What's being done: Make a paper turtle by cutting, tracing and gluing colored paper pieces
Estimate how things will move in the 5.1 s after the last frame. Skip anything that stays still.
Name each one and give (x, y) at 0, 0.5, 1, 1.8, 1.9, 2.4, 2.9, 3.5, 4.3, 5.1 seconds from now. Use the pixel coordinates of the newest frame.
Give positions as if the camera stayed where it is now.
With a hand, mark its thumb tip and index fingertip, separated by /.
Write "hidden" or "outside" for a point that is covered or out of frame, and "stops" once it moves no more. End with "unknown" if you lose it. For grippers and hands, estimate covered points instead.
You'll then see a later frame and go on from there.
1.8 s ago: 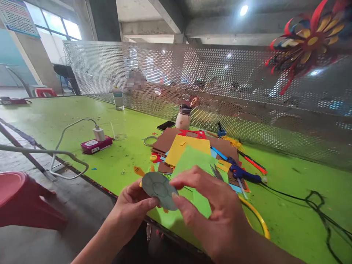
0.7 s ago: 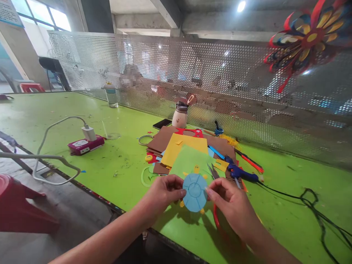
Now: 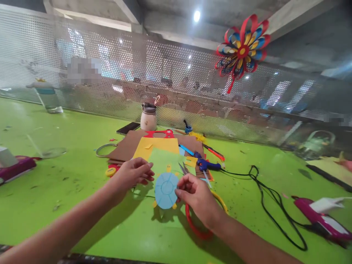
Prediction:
blue and yellow paper turtle: (167, 190) (164, 194) (171, 186) (164, 195) (164, 195) (156, 166) (159, 171) (167, 192) (168, 197) (166, 219)
left hand: (157, 166)/(151, 170) (162, 185)/(161, 168) (169, 179)/(168, 163) (163, 183)/(167, 170) (162, 184)/(166, 171) (149, 162)/(151, 151) (154, 165)/(154, 156) (166, 181)/(166, 173) (158, 164)/(156, 165) (116, 175)/(112, 180)
right hand: (173, 189)/(179, 188) (181, 165)/(180, 165) (184, 175)/(184, 168) (178, 183)/(177, 173) (185, 180)/(184, 174) (192, 187)/(187, 187) (189, 177)/(186, 180) (183, 182)/(179, 177) (171, 186)/(173, 172) (171, 204)/(170, 187)

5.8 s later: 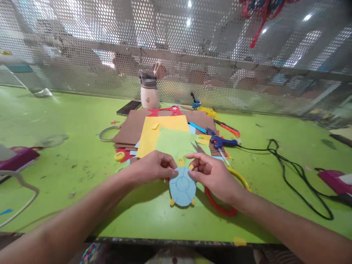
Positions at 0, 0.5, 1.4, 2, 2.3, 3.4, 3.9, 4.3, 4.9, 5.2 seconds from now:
blue and yellow paper turtle: (183, 186) (181, 184) (178, 179) (183, 176) (182, 175) (180, 172) (181, 173) (180, 174) (189, 164) (188, 163)
left hand: (182, 175)/(177, 177) (178, 171)/(178, 174) (176, 168)/(176, 170) (180, 167)/(179, 162) (179, 170)/(179, 160) (173, 169)/(170, 168) (175, 164)/(171, 169) (175, 165)/(171, 170) (156, 142)/(154, 147) (139, 131)/(136, 136)
right hand: (190, 172)/(186, 158) (201, 168)/(196, 163) (197, 173)/(191, 166) (192, 181)/(189, 156) (192, 180)/(190, 155) (195, 174)/(194, 153) (194, 174)/(193, 153) (194, 173)/(192, 154) (198, 167)/(199, 148) (198, 164)/(199, 148)

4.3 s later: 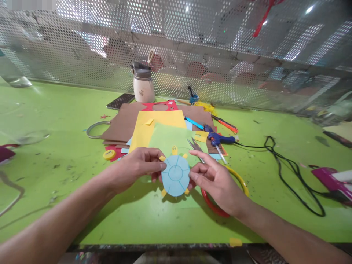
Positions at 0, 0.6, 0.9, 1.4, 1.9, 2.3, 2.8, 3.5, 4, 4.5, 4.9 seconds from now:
blue and yellow paper turtle: (175, 175) (185, 164) (184, 163) (181, 171) (180, 175) (177, 181) (178, 179) (178, 176) (133, 125) (134, 131) (141, 139)
scissors with red and yellow handles: (216, 182) (216, 182) (216, 182) (216, 182) (216, 182) (216, 182) (216, 182) (216, 182) (212, 174) (214, 170) (234, 172)
left hand: (170, 166)/(165, 171) (149, 140)/(147, 145) (129, 128)/(126, 134) (95, 167)/(94, 170) (106, 165)/(106, 165) (107, 161)/(110, 165) (110, 157)/(109, 160) (173, 167)/(170, 175) (123, 123)/(123, 123) (130, 134)/(134, 128) (137, 137)/(134, 139)
right hand: (191, 175)/(189, 154) (195, 167)/(196, 147) (195, 165)/(196, 146) (193, 172)/(193, 151) (193, 175)/(191, 154) (191, 181)/(188, 159) (190, 180)/(188, 158) (192, 177)/(190, 155) (219, 183)/(214, 170) (220, 182)/(216, 161) (235, 182)/(228, 163)

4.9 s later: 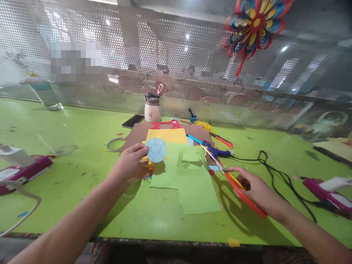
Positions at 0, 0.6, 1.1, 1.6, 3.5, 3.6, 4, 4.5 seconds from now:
blue and yellow paper turtle: (156, 150) (172, 153) (180, 151) (189, 154) (134, 125) (134, 125) (143, 114) (160, 140)
scissors with red and yellow handles: (231, 180) (233, 180) (240, 179) (235, 178) (248, 186) stops
large green paper sheet: (184, 177) (184, 177) (184, 177) (184, 177) (180, 168) (178, 167) (172, 153) (164, 144)
green paper scrap with round cutout: (190, 158) (193, 157) (201, 157) (199, 157) (144, 142) (144, 141) (154, 132) (166, 144)
yellow paper sheet: (166, 136) (166, 136) (166, 136) (166, 136) (161, 139) (160, 139) (183, 162) (176, 152)
left hand: (153, 148)/(150, 150) (169, 149)/(167, 151) (178, 146)/(175, 149) (187, 150)/(182, 154) (130, 130)/(131, 127) (129, 130)/(130, 127) (140, 120)/(144, 117) (155, 129)/(155, 129)
right hand: (232, 187)/(226, 172) (235, 189)/(225, 171) (240, 189)/(231, 173) (236, 190)/(225, 172) (184, 148)/(182, 145) (183, 147)/(181, 144) (165, 131)/(164, 127) (192, 152)/(193, 151)

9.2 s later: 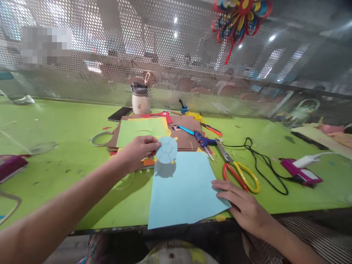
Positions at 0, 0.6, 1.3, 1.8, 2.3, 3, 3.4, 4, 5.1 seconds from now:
blue and yellow paper turtle: (166, 150) (159, 172) (170, 199) (172, 198) (172, 195) (171, 199) stops
light blue paper sheet: (186, 188) (185, 197) (189, 189) (189, 175) (189, 180) stops
left hand: (163, 146)/(159, 146) (156, 168)/(143, 165) (165, 192)/(162, 197) (166, 191)/(163, 196) (165, 190)/(164, 195) (165, 192)/(162, 200) (160, 201)/(161, 206) (147, 204)/(160, 205) (152, 212)/(166, 207)
right hand: (231, 199)/(218, 199) (236, 208)/(224, 212) (234, 206)/(220, 204) (229, 193)/(217, 192) (229, 194)/(215, 196) (182, 210)/(175, 198) (185, 210)/(175, 201) stops

